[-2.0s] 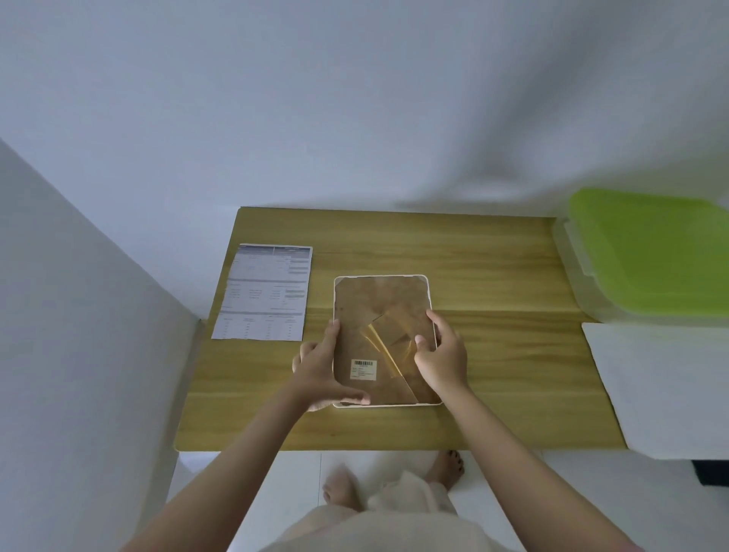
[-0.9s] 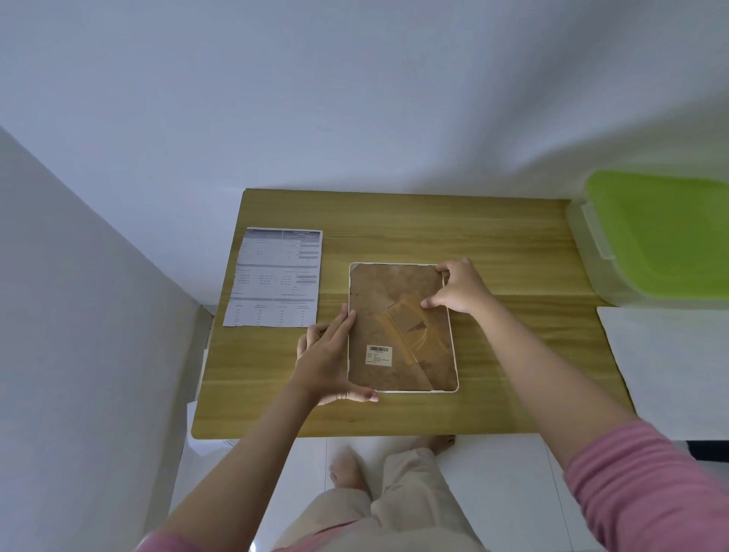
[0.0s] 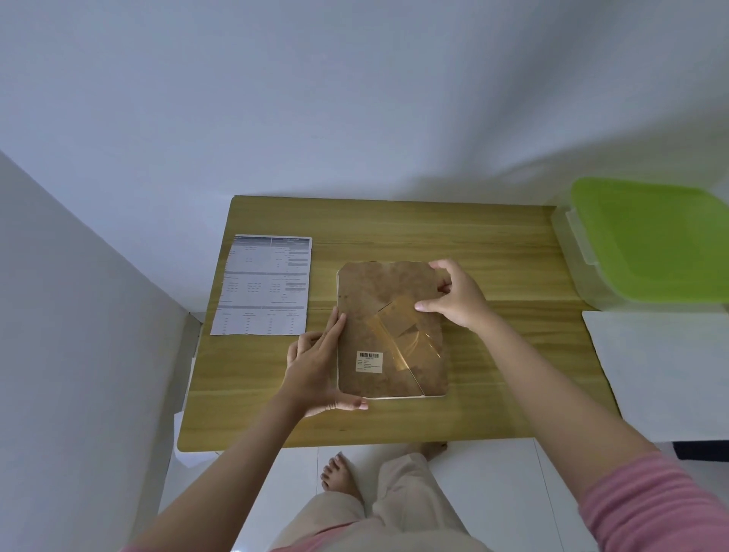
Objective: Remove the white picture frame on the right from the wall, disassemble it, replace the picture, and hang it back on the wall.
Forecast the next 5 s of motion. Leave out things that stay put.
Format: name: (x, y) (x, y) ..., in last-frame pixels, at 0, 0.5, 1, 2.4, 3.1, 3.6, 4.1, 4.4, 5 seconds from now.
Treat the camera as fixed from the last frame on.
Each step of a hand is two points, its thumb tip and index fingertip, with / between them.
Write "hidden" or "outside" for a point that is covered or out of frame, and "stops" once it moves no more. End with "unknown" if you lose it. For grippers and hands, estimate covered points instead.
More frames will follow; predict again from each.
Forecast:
brown backing board: (392, 328) (392, 331) (417, 297) (510, 303) stops
sheet headed SPECIFICATION: hidden hidden (395, 353) (395, 353) (392, 337) (389, 334) (394, 322) (434, 324) (619, 377)
left hand: (373, 411)/(343, 310) (368, 405)/(348, 316) (378, 334)/(368, 288) (481, 322)/(459, 296) (366, 380)/(342, 339) (363, 379)/(341, 340) (358, 370)/(350, 340) (400, 375)/(396, 347) (603, 426)/(605, 407)
right hand: (414, 309)/(428, 267) (418, 306)/(438, 275) (449, 270)/(464, 242) (531, 289)/(533, 270) (412, 310)/(424, 280) (411, 312)/(424, 280) (416, 300)/(433, 268) (462, 301)/(476, 276) (652, 358)/(663, 345)

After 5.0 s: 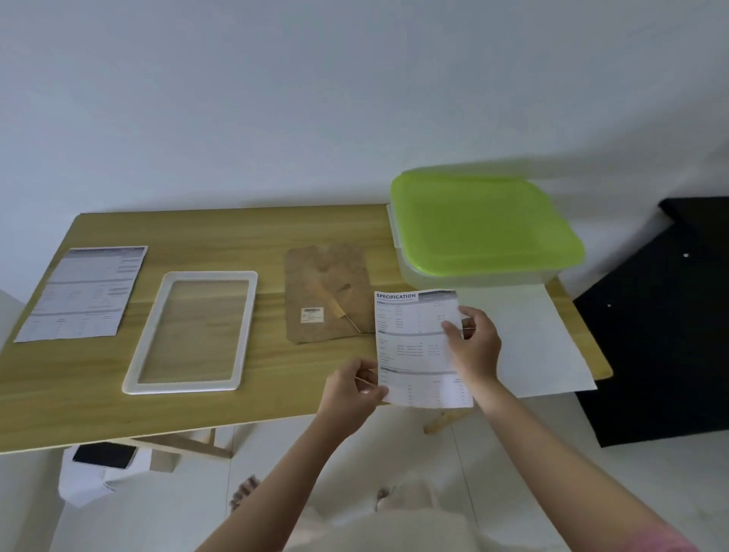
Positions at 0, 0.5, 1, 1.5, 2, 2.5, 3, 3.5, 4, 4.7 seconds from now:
sheet headed SPECIFICATION: (421, 347) (451, 342) (449, 342) (458, 335) stops
truck picture with printed back: (85, 293) (85, 293) (85, 293) (85, 293) (85, 293) (88, 293) (75, 290) (146, 304) (184, 331) (181, 329)
left hand: (381, 390)/(381, 372) (425, 383)/(425, 366) (423, 374)/(415, 360) (235, 338)/(228, 326) (40, 331)/(29, 316) (46, 335)/(38, 310) (40, 332)/(36, 308) (115, 346)/(111, 322) (140, 370)/(146, 353) (166, 358)/(164, 340)
right hand: (446, 325)/(457, 313) (474, 327)/(481, 311) (470, 325)/(479, 309) (302, 299)/(308, 281) (112, 267)/(128, 243) (106, 288)/(144, 251) (102, 282)/(124, 241) (184, 292)/(193, 259) (221, 321)/(238, 289) (236, 315)/(252, 293)

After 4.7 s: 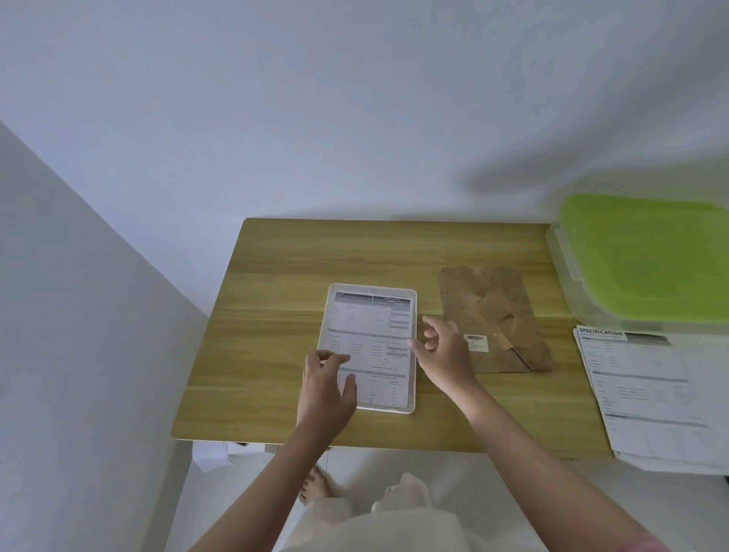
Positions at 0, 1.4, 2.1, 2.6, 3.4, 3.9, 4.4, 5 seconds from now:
white picture frame: (367, 346) (367, 346) (367, 346) (368, 347) (369, 347) (370, 351) (375, 343) (407, 278)
brown backing board: (492, 319) (448, 330) (369, 347) (367, 347) (368, 347) (369, 350) (376, 342) hidden
truck picture with printed back: (368, 349) (371, 347) hidden hidden hidden hidden hidden (408, 275)
left hand: (351, 375)/(346, 356) (414, 371)/(404, 330) (325, 384)/(321, 352) (321, 378)/(323, 354) (320, 383)/(323, 355) (316, 382)/(326, 355) (342, 377)/(339, 339) (433, 351)/(429, 310)
right hand: (411, 338)/(422, 316) (473, 360)/(501, 324) (390, 378)/(413, 342) (396, 383)/(413, 344) (399, 387)/(411, 302) (397, 387)/(408, 309) (406, 374)/(415, 314) (426, 287)/(452, 234)

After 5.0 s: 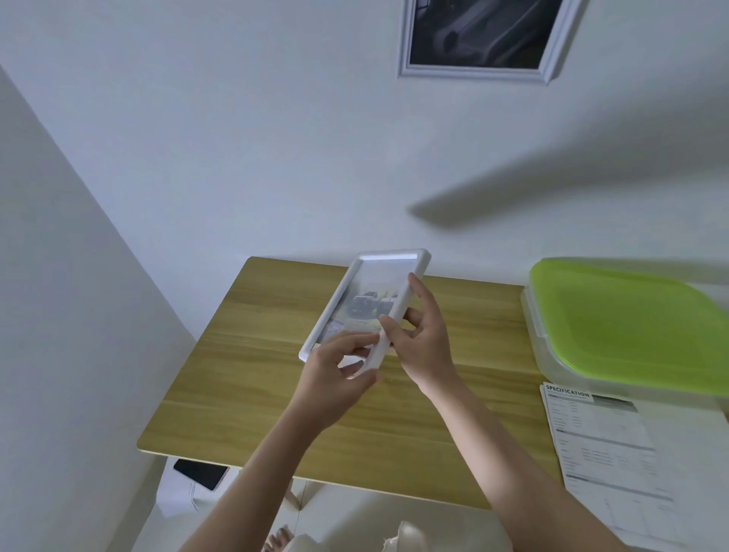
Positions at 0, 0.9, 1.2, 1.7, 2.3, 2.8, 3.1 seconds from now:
white picture frame: (367, 310) (455, 199) (594, 65) outside outside outside outside
truck picture with printed back: (367, 306) (455, 198) (596, 62) outside outside outside outside
left hand: (381, 375)/(381, 338) (387, 241)/(393, 202) (503, 125)/(513, 64) outside outside outside outside
right hand: (382, 319)/(407, 275) (523, 213)/(531, 177) (687, 80)/(725, 15) outside outside outside outside

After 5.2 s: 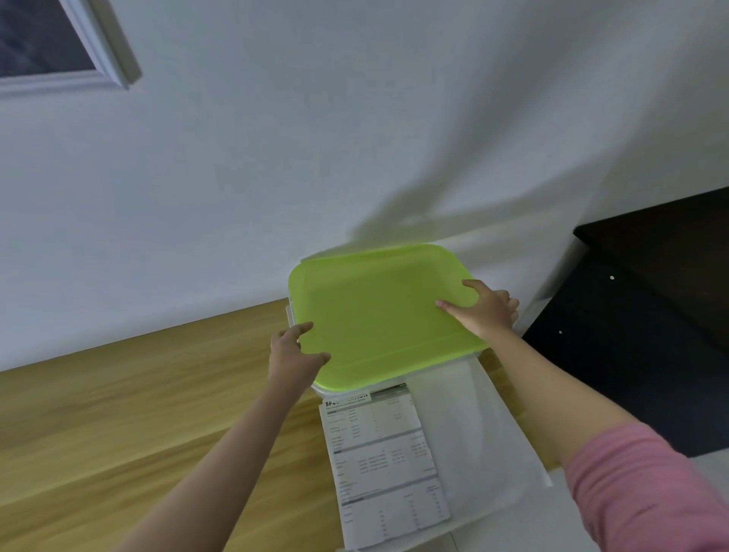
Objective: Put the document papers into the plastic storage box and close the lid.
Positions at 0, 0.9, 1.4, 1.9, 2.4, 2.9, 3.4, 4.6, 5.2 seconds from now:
sheet headed SPECIFICATION: (382, 462) (382, 462) (382, 462) (382, 462) (382, 464) (398, 464) (425, 487) (361, 319) (349, 328)
stack of large white papers: (444, 446) (444, 446) (444, 446) (444, 446) (445, 449) (455, 446) (480, 471) (406, 311) (394, 323)
green plastic lid: (387, 314) (161, 404) (142, 433) (129, 434) stops
left hand: (330, 354)/(313, 324) (61, 485)/(26, 444) (60, 507)/(23, 472) (268, 511)/(255, 467) (361, 509)/(345, 472) (366, 516)/(351, 477) (392, 539)/(379, 483) (328, 339)/(319, 308) (337, 332)/(318, 310)
right hand: (435, 300)/(463, 283) (203, 406)/(240, 365) (196, 446)/(226, 408) (374, 533)/(409, 503) (428, 526)/(453, 501) (445, 526)/(484, 498) (481, 544)/(549, 535) (388, 346)/(447, 330) (379, 345)/(425, 328)

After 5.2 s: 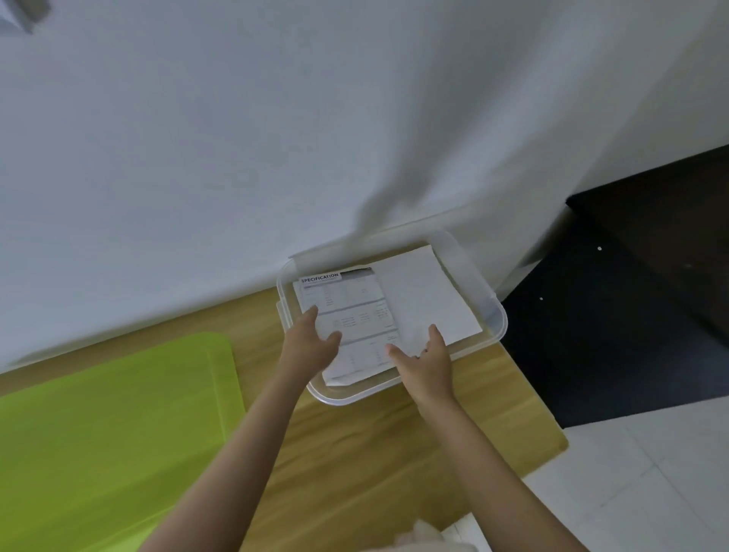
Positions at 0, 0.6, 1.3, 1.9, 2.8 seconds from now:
green plastic lid: (114, 450) (114, 450) (129, 450) (138, 394) (393, 304)
left hand: (338, 331)/(313, 305) (210, 399)/(186, 382) outside outside (332, 344)/(285, 322)
right hand: (386, 344)/(431, 321) (277, 386)/(283, 351) (197, 420)/(234, 384) (216, 367)/(255, 326) (459, 270)/(474, 252)

